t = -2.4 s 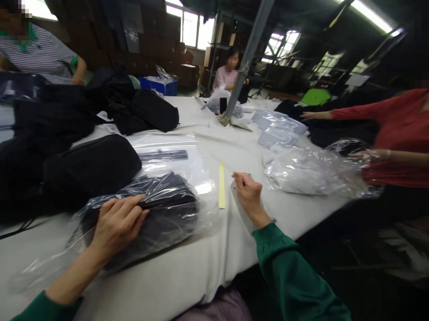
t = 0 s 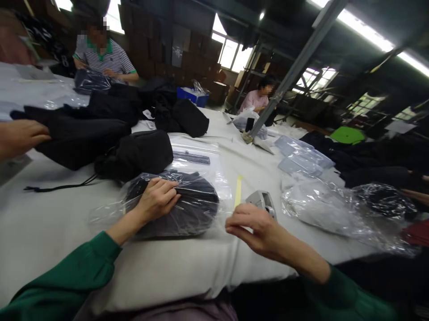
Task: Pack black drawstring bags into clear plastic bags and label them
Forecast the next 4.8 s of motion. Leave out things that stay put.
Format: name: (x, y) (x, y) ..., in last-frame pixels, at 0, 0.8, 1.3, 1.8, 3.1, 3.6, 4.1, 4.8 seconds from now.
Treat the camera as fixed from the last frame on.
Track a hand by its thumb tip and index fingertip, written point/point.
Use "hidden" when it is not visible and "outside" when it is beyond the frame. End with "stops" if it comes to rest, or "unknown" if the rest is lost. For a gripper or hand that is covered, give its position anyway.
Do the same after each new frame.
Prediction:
black drawstring bag in clear plastic bag: (173, 205) (168, 203) (167, 203) (170, 202) hidden hidden (180, 206) (160, 207)
right hand: (228, 225)/(227, 229) (195, 194)/(201, 196) (192, 193)/(199, 193) (195, 194)/(206, 184) (289, 231)/(282, 237) (292, 255)/(289, 259) (287, 269)/(287, 274) (153, 187)/(160, 187)

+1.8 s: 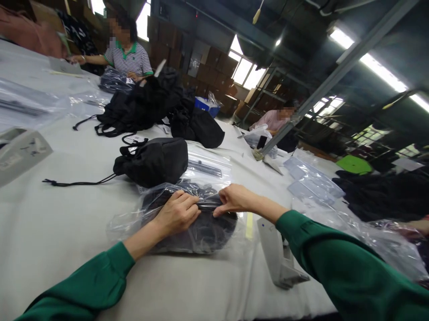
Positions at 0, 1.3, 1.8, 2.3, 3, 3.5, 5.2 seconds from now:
black drawstring bag in clear plastic bag: (189, 218) hidden hidden (208, 230) (179, 229) (180, 223) (216, 215)
right hand: (215, 213)/(226, 203) (310, 269)/(300, 274) (314, 298)/(308, 300) (307, 313)/(305, 318) (177, 202)/(184, 202) (177, 198)/(176, 181) (228, 201)/(221, 195)

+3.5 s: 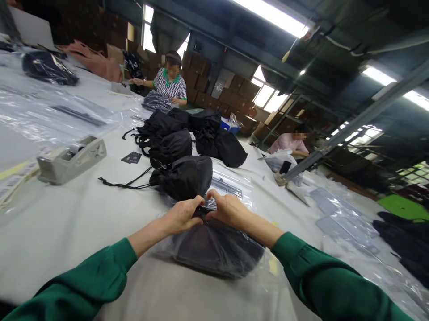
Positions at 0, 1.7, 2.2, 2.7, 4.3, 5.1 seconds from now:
black drawstring bag in clear plastic bag: (214, 241) (237, 240) (302, 284) (260, 269) (253, 250) (253, 250)
yellow-backed strip of barcode labels: (273, 263) (273, 263) (273, 263) (273, 263) (277, 239) (295, 250)
left hand: (199, 218)/(204, 206) (214, 237)/(205, 225) outside/(345, 301) (242, 295)/(261, 261) (230, 218)/(225, 213) (300, 232)/(297, 210)
right hand: (208, 214)/(208, 198) (256, 227)/(248, 219) unknown

